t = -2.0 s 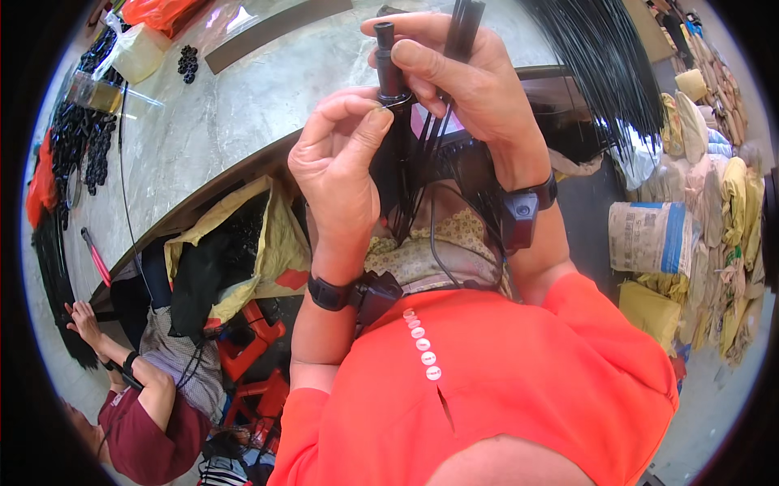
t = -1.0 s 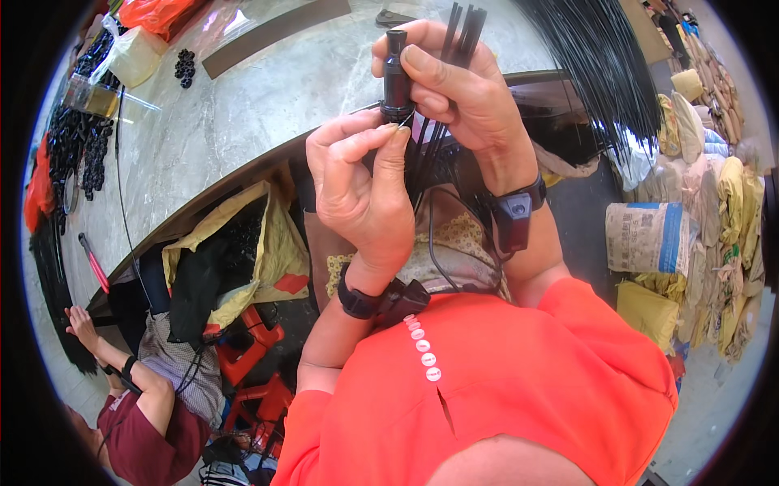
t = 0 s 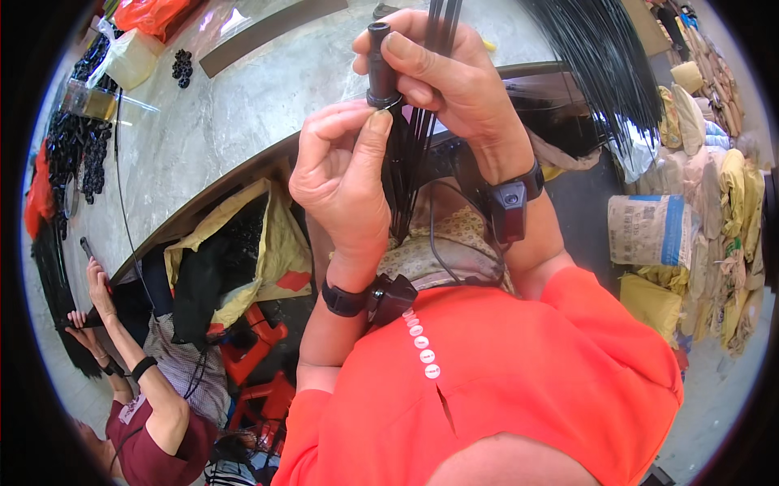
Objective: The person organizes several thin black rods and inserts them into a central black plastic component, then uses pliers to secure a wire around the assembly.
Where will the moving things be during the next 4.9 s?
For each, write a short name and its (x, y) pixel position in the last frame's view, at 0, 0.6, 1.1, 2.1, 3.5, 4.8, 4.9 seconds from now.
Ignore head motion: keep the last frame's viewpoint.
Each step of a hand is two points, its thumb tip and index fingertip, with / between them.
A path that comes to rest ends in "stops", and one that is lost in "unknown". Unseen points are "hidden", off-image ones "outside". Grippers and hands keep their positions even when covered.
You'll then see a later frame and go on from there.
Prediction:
black plastic umbrella hub with shaft: (382, 80) (371, 83) (369, 80) (348, 88) (329, 90) (301, 95) (303, 95)
bunch of thin black rods: (421, 122) (417, 118) (414, 118) (401, 124) (395, 115) (369, 110) (369, 110)
left hand: (385, 119)/(368, 114) (377, 121)/(361, 118) (377, 120)/(362, 117) (352, 123)/(336, 107) (337, 122)/(326, 80) (314, 126)/(298, 92) (315, 126)/(299, 90)
right hand: (392, 39)/(366, 45) (369, 46)/(346, 46) (360, 44)/(354, 42) (342, 49)/(328, 51) (351, 133)/(364, 105) (332, 139)/(344, 110) (333, 138)/(343, 108)

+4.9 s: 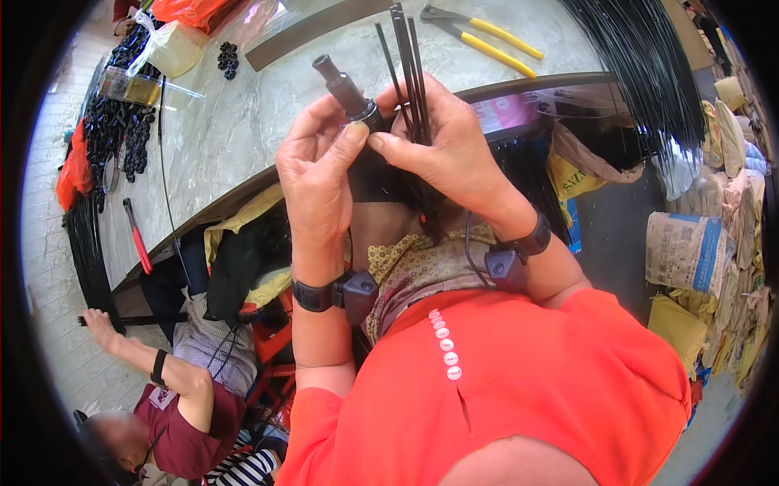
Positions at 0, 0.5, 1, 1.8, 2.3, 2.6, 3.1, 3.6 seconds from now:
black plastic umbrella hub with shaft: (349, 97) (355, 97) (367, 97) (398, 99) (397, 97) (389, 101) (329, 117) (302, 140)
bunch of thin black rods: (415, 115) (419, 114) (433, 112) (445, 127) (445, 133) (439, 136) (394, 114) (373, 136)
left hand: (361, 129)/(346, 91) (367, 131)/(349, 93) (385, 126)/(366, 95) (415, 129)/(400, 94) (411, 131)/(396, 93) (402, 131)/(386, 91) (349, 140)/(327, 105) (321, 165)/(306, 128)
right hand: (379, 141)/(389, 111) (382, 135)/(387, 108) (400, 124)/(403, 95) (383, 60)/(382, 64) (391, 59)/(388, 64) (383, 65)/(377, 61) (366, 124)/(366, 106) (345, 166)/(352, 150)

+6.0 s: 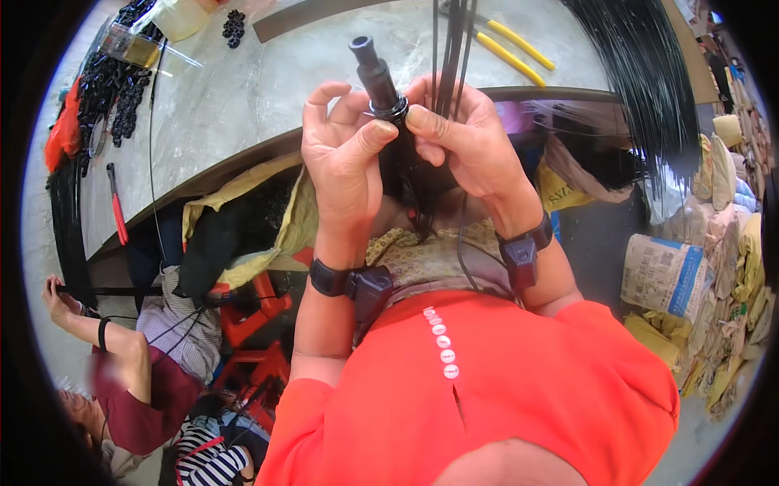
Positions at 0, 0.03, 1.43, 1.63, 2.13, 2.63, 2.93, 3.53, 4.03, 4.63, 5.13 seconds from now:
black plastic umbrella hub with shaft: (382, 90) (386, 89) (347, 105) (343, 100) (357, 97) (361, 102) (387, 92) (413, 79) (407, 77) (356, 81) (309, 103)
bunch of thin black rods: (446, 103) (449, 103) (422, 122) (417, 121) (429, 124) (436, 118) (457, 103) (475, 107) (471, 105) (423, 108) (361, 145)
left hand: (393, 125)/(344, 82) (393, 125)/(348, 85) (355, 140)/(344, 95) (354, 136)/(337, 91) (362, 137)/(354, 93) (368, 142)/(361, 100) (395, 131)/(363, 86) (416, 120)/(389, 110) (411, 116)/(396, 113) (360, 113)/(354, 111) (311, 130)/(307, 130)
right hand: (411, 112)/(407, 98) (414, 112)/(410, 98) (383, 135)/(392, 132) (382, 135)/(393, 130) (392, 137)/(406, 127) (398, 130)/(404, 120) (423, 110)/(415, 86) (441, 102)/(423, 78) (435, 103)/(418, 77) (388, 115)/(380, 88) (380, 93)/(342, 107)

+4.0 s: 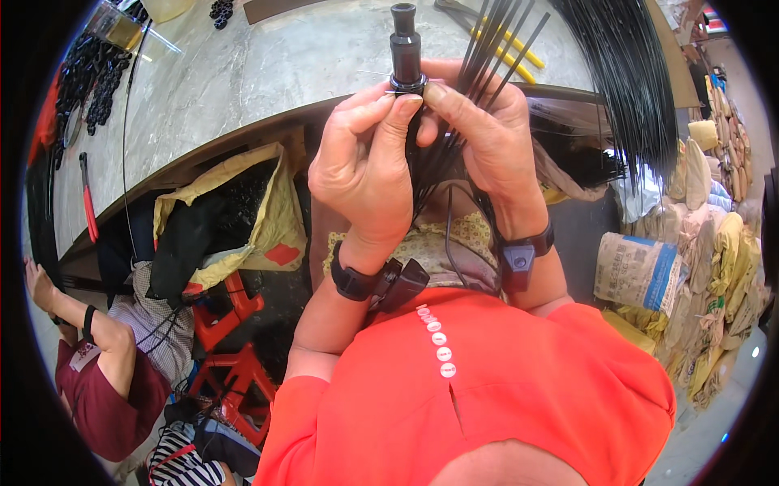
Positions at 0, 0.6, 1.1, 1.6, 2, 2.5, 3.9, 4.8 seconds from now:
black plastic umbrella hub with shaft: (407, 63) (354, 63) (302, 82) (289, 91) (267, 101) (256, 126) (222, 139) (240, 154)
bunch of thin black rods: (469, 95) (420, 95) (353, 130) (314, 161) (281, 171) (272, 193) (252, 211) (273, 216)
left hand: (407, 103)/(393, 98) (355, 97)/(349, 95) (302, 112)/(296, 112) (287, 132)/(283, 133) (238, 158)/(254, 135) (253, 169)/(223, 134) (236, 143)/(234, 143) (259, 178)/(235, 147)
right hand: (433, 90)/(417, 65) (385, 100)/(377, 72) (381, 75)/(336, 89) (331, 128)/(327, 119) (305, 136)/(313, 125) (291, 164)/(301, 142) (270, 175)/(283, 156) (287, 177)/(298, 161)

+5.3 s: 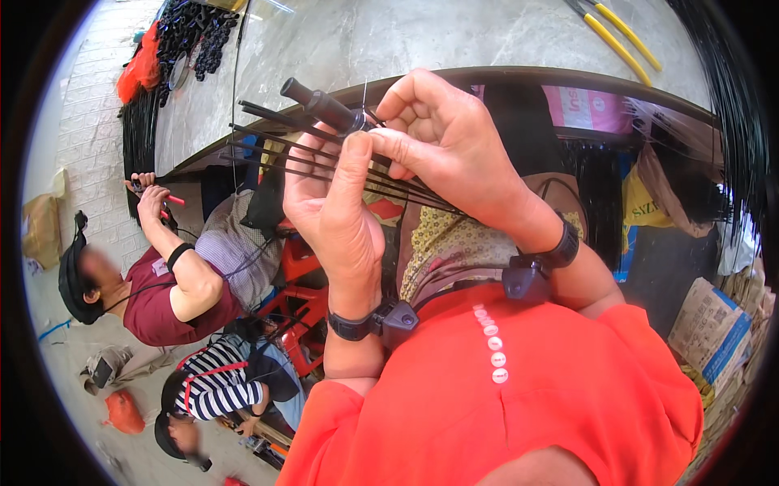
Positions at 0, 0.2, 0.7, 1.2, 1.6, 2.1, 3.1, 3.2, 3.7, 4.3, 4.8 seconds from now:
bunch of thin black rods: (363, 173) (360, 172) (362, 169) (329, 159) (326, 160) (318, 156) (324, 157) (326, 151) (330, 149) stops

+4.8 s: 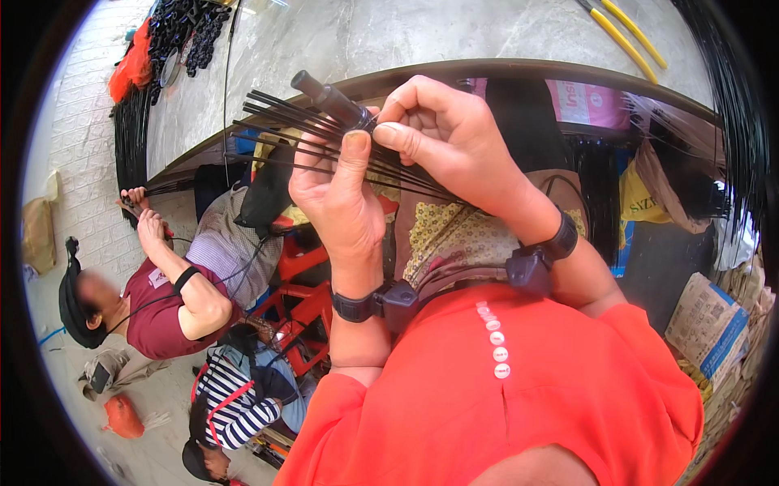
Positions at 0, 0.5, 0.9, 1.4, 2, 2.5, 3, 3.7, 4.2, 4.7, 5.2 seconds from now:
black plastic umbrella hub with shaft: (341, 108) (345, 126) (341, 136) (342, 139) (318, 130) (347, 133) (355, 136) (371, 140) (383, 143) (373, 133) (344, 132)
bunch of thin black rods: (338, 146) (345, 167) (345, 175) (350, 179) (353, 172) (398, 176) (346, 179) (350, 183) (356, 183) (348, 179) (327, 184)
yellow-handled pliers: (618, 27) (618, 27) (618, 27) (618, 27) (618, 27) (618, 27) (614, 9) (520, 208) (522, 207) (492, 207) (445, 200)
left hand: (361, 132)/(341, 110) (369, 150)/(350, 122) (365, 159)/(347, 129) (374, 153)/(358, 132) (345, 154)/(342, 121) (394, 155)/(384, 115) (384, 167)/(377, 125) (404, 172)/(391, 129) (410, 173)/(393, 131) (400, 164)/(383, 128) (370, 157)/(354, 128)
right hand: (383, 134)/(392, 127) (386, 143)/(395, 131) (385, 151)/(397, 140) (387, 149)/(397, 137) (448, 213)/(455, 171) (487, 195)/(495, 165) (592, 14)/(620, 15) (514, 238)/(493, 224) (522, 232)/(516, 231) (487, 223)/(489, 224) (446, 213)/(453, 215)

